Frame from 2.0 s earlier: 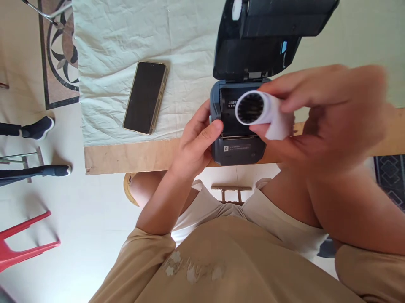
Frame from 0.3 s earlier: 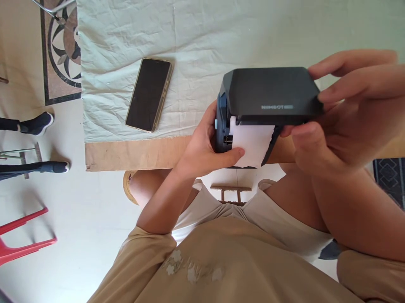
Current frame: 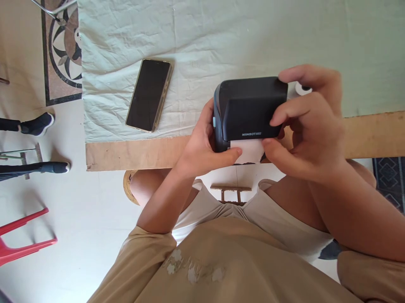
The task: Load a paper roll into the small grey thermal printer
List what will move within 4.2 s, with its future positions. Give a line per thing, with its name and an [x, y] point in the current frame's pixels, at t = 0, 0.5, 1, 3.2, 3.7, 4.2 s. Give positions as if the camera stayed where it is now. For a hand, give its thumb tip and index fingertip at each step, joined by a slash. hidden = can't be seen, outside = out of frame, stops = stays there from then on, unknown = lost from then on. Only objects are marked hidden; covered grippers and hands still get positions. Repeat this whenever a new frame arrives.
white paper roll with wide black core: [247, 149] [247, 156] [246, 156] [254, 121] [276, 109] hidden
left hand: [245, 155]/[233, 103] [241, 138]/[235, 102] [251, 139]/[238, 104] [230, 120]/[240, 102] [227, 125]/[242, 99] [233, 118]/[245, 99]
right hand: [262, 135]/[265, 127] [252, 142]/[265, 77] [256, 144]/[267, 78] unknown

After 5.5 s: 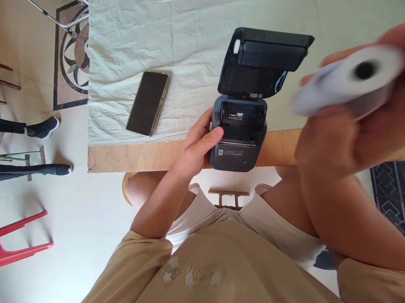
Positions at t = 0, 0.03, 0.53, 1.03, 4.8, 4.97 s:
white paper roll with narrow core: [351, 81] [315, 99] [243, 122] [239, 139] [333, 99] [323, 108]
left hand: [216, 127]/[233, 109] [216, 126]/[233, 109] [218, 129]/[232, 109] [229, 155]/[232, 110] [217, 131]/[232, 104] [214, 134]/[231, 104]
right hand: [278, 116]/[265, 84] [278, 116]/[265, 84] [251, 118]/[244, 124] [254, 145]/[251, 130] [315, 107]/[309, 81] [276, 120]/[285, 104]

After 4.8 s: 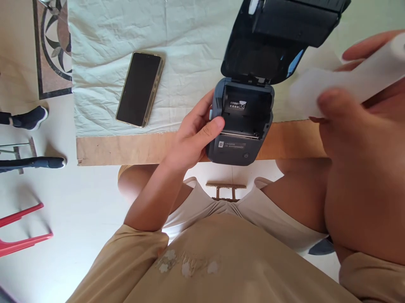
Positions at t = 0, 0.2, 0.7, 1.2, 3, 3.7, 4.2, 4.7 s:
white paper roll with wide black core: [356, 60] [356, 60] [356, 60] hidden [260, 100] [238, 127] [237, 143] [227, 157]
white paper roll with narrow core: [354, 80] [337, 95] [295, 93] stops
left hand: [215, 120]/[232, 91] [212, 123]/[231, 91] [213, 126]/[232, 91] [217, 123]/[235, 91] [210, 123]/[232, 91] [220, 146]/[225, 92] [230, 157]/[229, 99] [229, 133]/[227, 92]
right hand: [328, 92]/[323, 62] [280, 110]/[290, 91] unknown

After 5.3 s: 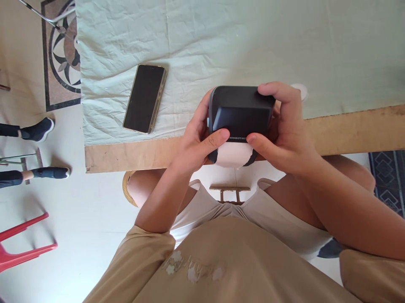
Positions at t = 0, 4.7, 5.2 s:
white paper roll with wide black core: [234, 154] [351, 67] [351, 67]
white paper roll with narrow core: [300, 91] [252, 114] [243, 133]
left hand: [224, 134]/[228, 95] [217, 128]/[234, 95] [217, 133]/[231, 98]
right hand: [245, 138]/[250, 94] [257, 117]/[250, 123] unknown

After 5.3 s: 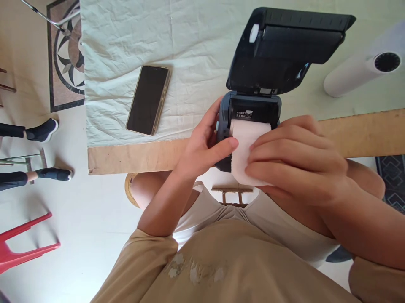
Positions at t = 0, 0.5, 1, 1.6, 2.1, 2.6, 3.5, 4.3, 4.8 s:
white paper roll with wide black core: [366, 72] [366, 72] [366, 72] [366, 72] [366, 72] [366, 72] [366, 72] [366, 72] [353, 67]
white paper roll with narrow core: [250, 140] [250, 139] [248, 152] [245, 161] [245, 160] [243, 159] [253, 132] [306, 91] [299, 93]
left hand: [227, 143]/[234, 97] [232, 168]/[233, 97] [236, 172]/[238, 105] [226, 150]/[235, 99] [230, 142]/[235, 98] [216, 107]/[238, 97] [229, 134]/[239, 96] [218, 120]/[227, 95] [226, 120]/[231, 97]
right hand: [250, 162]/[250, 131] [302, 106]/[329, 19] [264, 141]/[273, 120] [256, 148]/[261, 97] [255, 145]/[260, 99] [254, 157]/[263, 94] [255, 129]/[245, 115] [275, 109]/[285, 88] [326, 97]/[356, 45]

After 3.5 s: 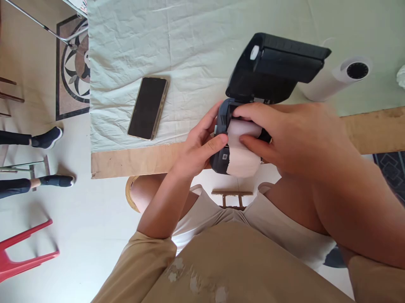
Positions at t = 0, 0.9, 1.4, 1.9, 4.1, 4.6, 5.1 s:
white paper roll with wide black core: [340, 77] [340, 77] [331, 74] [341, 75] [238, 118] [234, 136] [241, 140]
white paper roll with narrow core: [244, 135] [290, 97] [283, 99] stops
left hand: [219, 137]/[229, 103] [210, 125]/[219, 102] [216, 125]/[222, 104] [213, 128]/[222, 100] [223, 133]/[224, 103] [230, 130]/[215, 83] [227, 169]/[222, 103]
right hand: [245, 132]/[236, 120] [264, 114]/[272, 95] [311, 101]/[333, 55] [342, 68]/[340, 64] [251, 122]/[243, 126] unknown

